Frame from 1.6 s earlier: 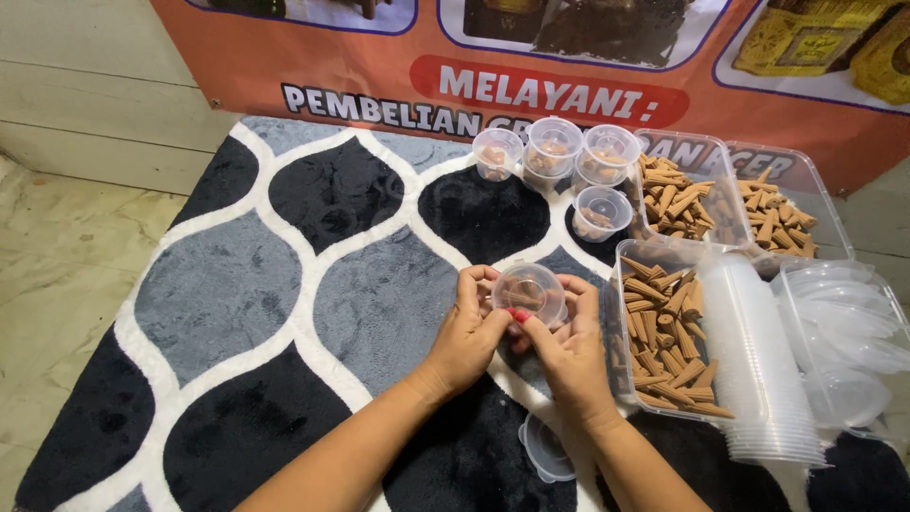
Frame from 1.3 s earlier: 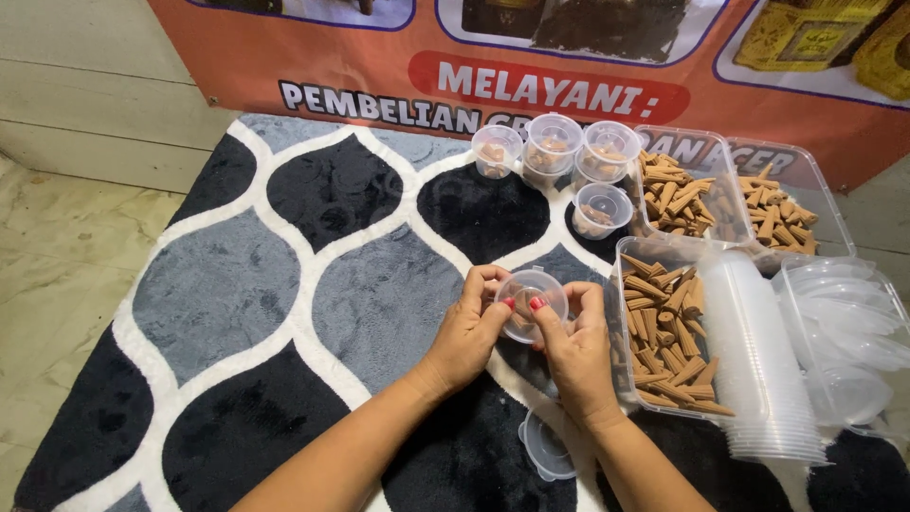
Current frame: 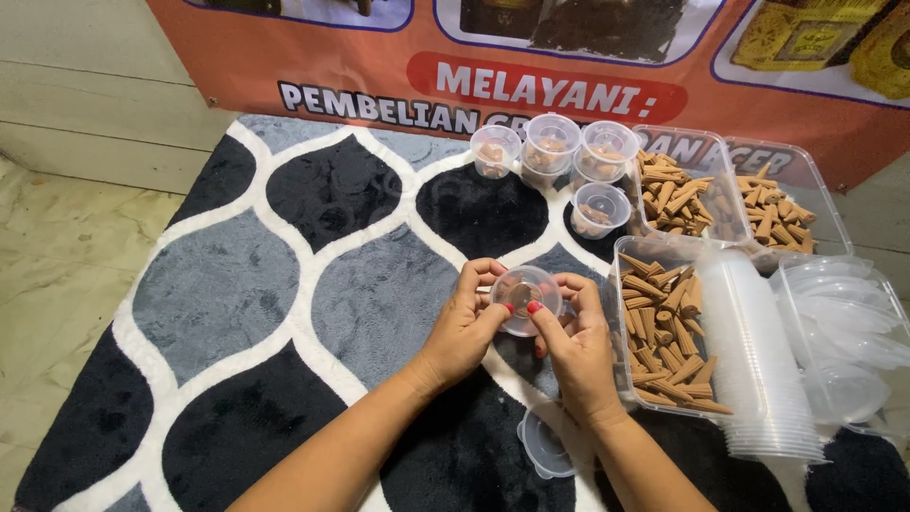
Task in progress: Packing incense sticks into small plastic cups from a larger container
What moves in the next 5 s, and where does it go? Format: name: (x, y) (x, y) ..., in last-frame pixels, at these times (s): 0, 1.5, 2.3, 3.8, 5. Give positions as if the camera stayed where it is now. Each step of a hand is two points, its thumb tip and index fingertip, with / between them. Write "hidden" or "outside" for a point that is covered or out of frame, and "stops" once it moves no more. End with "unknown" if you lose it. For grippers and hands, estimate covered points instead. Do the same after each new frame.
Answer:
left hand: (506, 308)/(504, 276) (522, 325)/(506, 281) (506, 293)/(497, 272) (515, 306)/(506, 273) (529, 325)/(507, 271)
right hand: (533, 302)/(548, 282) (540, 296)/(555, 279) (515, 311)/(527, 280) (561, 289)/(564, 279) (539, 293)/(562, 275)

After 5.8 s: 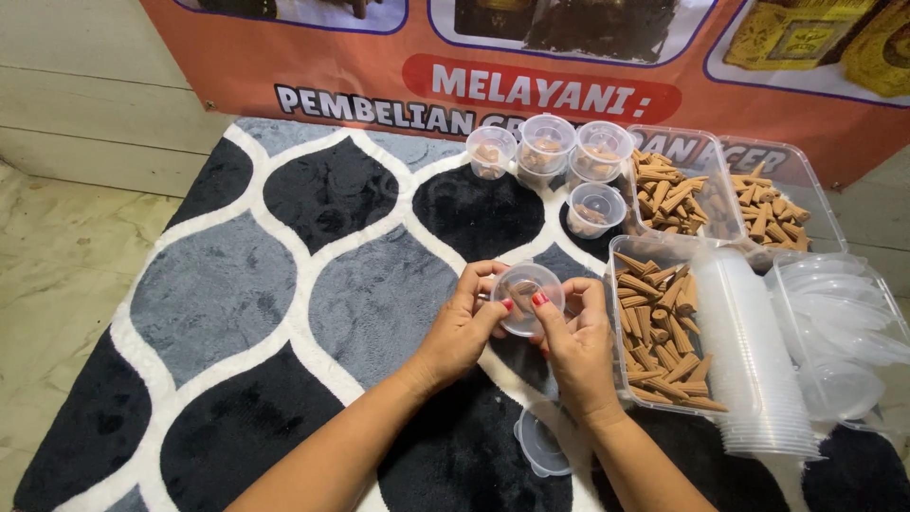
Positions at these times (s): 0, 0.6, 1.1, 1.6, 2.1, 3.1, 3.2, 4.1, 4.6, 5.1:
lidded plastic cup of incense cones: (526, 299) (513, 305) (507, 314) (534, 302) (512, 302) (521, 298) (524, 297) (529, 300) (518, 307) (529, 307)
left hand: (508, 304)/(506, 273) (496, 288)/(496, 277) (503, 289)/(500, 284) (519, 331)/(501, 287) (502, 295)/(501, 271) (515, 307)/(495, 273) (516, 317)/(493, 280) (512, 316)/(509, 274) (503, 305)/(513, 272) (510, 312)/(512, 279)
right hand: (540, 297)/(554, 293) (533, 301)/(529, 276) (498, 338)/(518, 282) (534, 296)/(539, 277) (533, 303)/(531, 291) (534, 296)/(546, 296) (539, 294)/(550, 292) (552, 287)/(551, 294) (524, 307)/(530, 285) (526, 306)/(547, 283)

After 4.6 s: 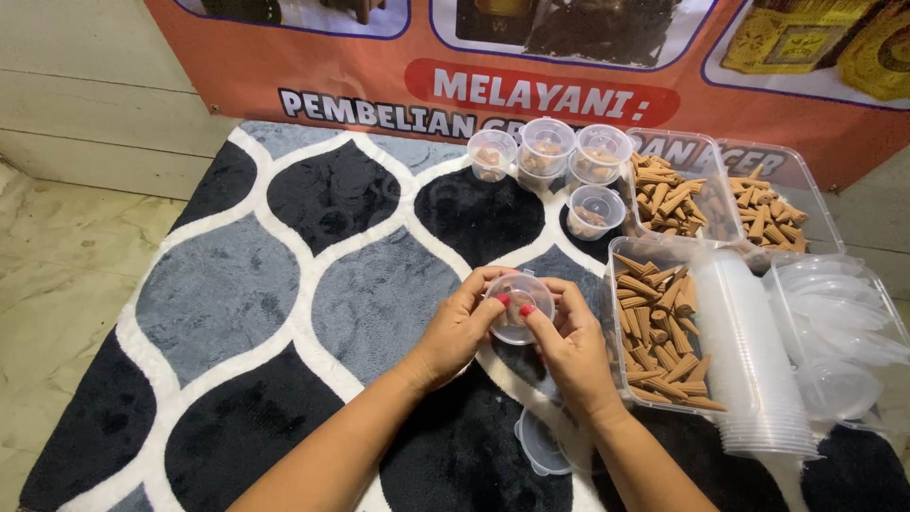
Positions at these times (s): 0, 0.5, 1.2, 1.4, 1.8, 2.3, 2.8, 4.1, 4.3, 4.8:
lidded plastic cup of incense cones: (518, 307) (528, 307) (526, 307) (533, 297) (529, 294) (522, 306) (529, 310) (524, 293) (519, 297) (443, 213)
left hand: (503, 305)/(513, 273) (510, 312)/(512, 279) (509, 308)/(517, 278) (516, 318)/(502, 273) (505, 300)/(509, 269) (504, 306)/(519, 269) (506, 309)/(517, 281) (523, 318)/(511, 264) (516, 306)/(502, 266) (447, 218)/(419, 207)
right hand: (524, 307)/(530, 286) (526, 306)/(546, 283) (530, 300)/(539, 282) (536, 293)/(548, 274) (543, 295)/(550, 280) (524, 310)/(536, 281) (525, 306)/(542, 281) (545, 292)/(542, 273) (550, 288)/(539, 280) (518, 311)/(523, 293)

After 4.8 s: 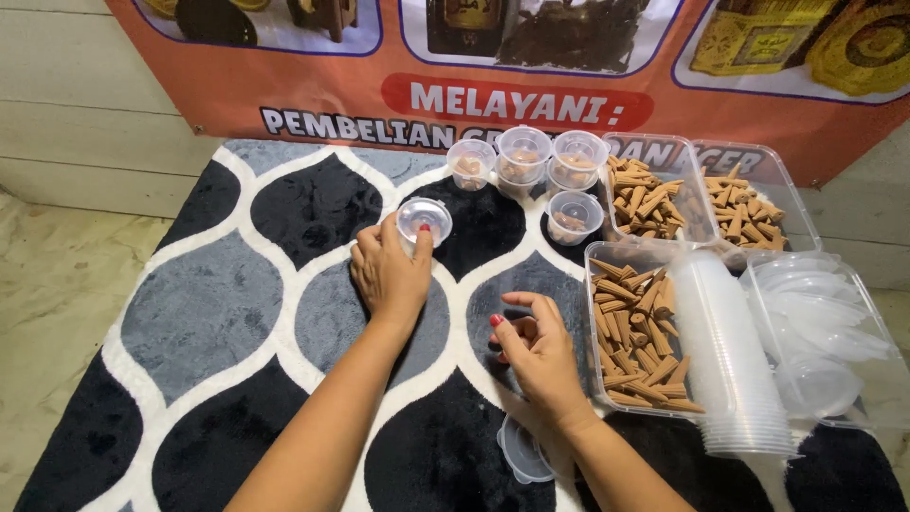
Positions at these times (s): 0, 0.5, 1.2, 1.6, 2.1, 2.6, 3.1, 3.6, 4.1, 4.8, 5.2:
lidded plastic cup of incense cones: (424, 225) (422, 164) (426, 154) stops
clear plastic cup: hidden hidden hidden hidden hidden (751, 445) (760, 496) (516, 310) (524, 315) (549, 345) (534, 317)
left hand: (427, 230)/(401, 220) (415, 166)/(387, 169) (398, 164)/(367, 146) (403, 218)/(374, 197) (405, 236)/(386, 213) (402, 235)/(392, 213) (501, 378)/(470, 259) (540, 346)/(508, 276) (544, 357)/(518, 280) (560, 391)/(549, 307) (549, 363)/(532, 287)
right hand: (498, 320)/(504, 302) (497, 319)/(497, 310) (495, 316)/(490, 323) (493, 348)/(496, 365) (744, 453)/(720, 428) (789, 447)/(772, 442) outside/(801, 494) (615, 338)/(597, 331) (634, 381)/(642, 385) (556, 345)/(558, 339) (660, 336)/(639, 323)

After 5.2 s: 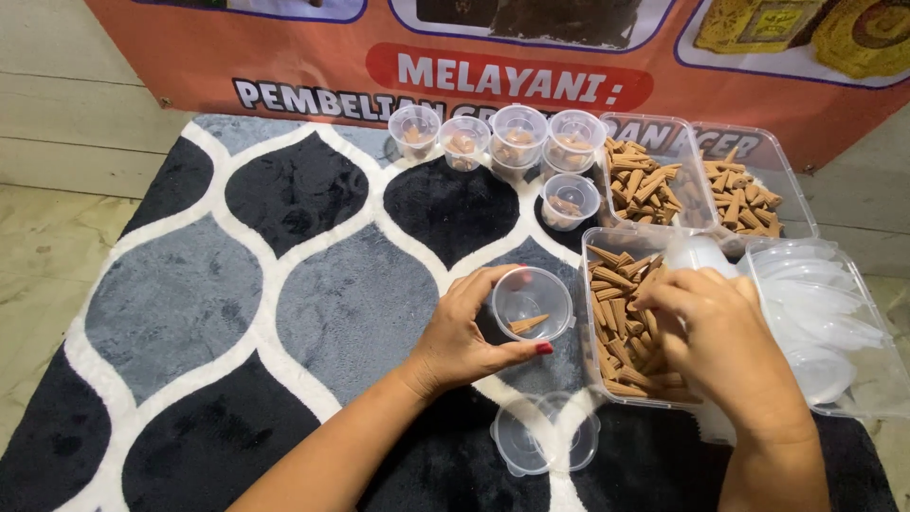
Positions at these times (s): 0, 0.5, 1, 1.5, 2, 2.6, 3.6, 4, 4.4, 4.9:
clear plastic cup: (530, 306) (529, 304) (589, 435) (590, 433) (535, 322) (536, 323) (548, 351) (546, 341) (544, 338) (547, 350)
brown incense cone: (529, 323) (526, 321) (579, 441) (580, 440) (529, 338) (532, 342) (543, 365) (537, 357) (536, 354) (539, 363)
left hand: (545, 354)/(528, 274) (545, 351)/(528, 274) (580, 485)/(613, 395) (582, 484)/(611, 394) (547, 376)/(543, 293) (549, 372)/(539, 286) (558, 402)/(556, 313) (555, 390)/(549, 303) (553, 389)/(547, 301) (557, 396)/(556, 311)
right hand: (656, 323)/(636, 310) (650, 316)/(631, 317) (636, 303)/(616, 275) (630, 317)/(593, 316) (692, 341)/(656, 334) (646, 376)/(648, 372) (617, 328)/(614, 319) (626, 379)/(611, 370) (652, 364)/(606, 354) (572, 380)/(573, 367)

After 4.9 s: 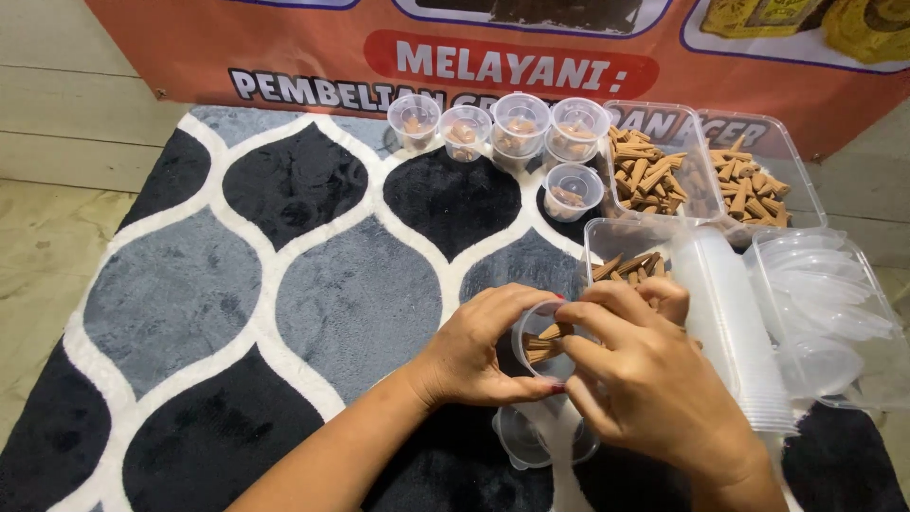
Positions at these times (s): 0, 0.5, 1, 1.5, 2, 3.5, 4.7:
clear plastic cup: (549, 343) (548, 339) (548, 334) (549, 336) (552, 342) (546, 333) (503, 278)
brown incense cone: (540, 356) (533, 354) (538, 347) (540, 349) (543, 354) (538, 351) (508, 296)
brown incense cone: (539, 344) (532, 341) (537, 336) (539, 339) (540, 342) (535, 338) (498, 284)
brown incense cone: (555, 331) (536, 327) (535, 324) (537, 326) (539, 331) (533, 325) (496, 274)
brown incense cone: hidden hidden hidden hidden (574, 327) (543, 345) (511, 292)
left hand: (559, 389)/(558, 303) (554, 382)/(555, 300) (557, 383)/(552, 296) (558, 387)/(552, 297) (562, 391)/(559, 302) (554, 383)/(549, 296) (525, 315)/(502, 244)
right hand: (574, 372)/(576, 360) (560, 364)/(547, 350) (650, 336)/(642, 326) (631, 339)/(653, 360) (591, 332)/(600, 328) (640, 350)/(653, 360) (565, 472)/(556, 424)

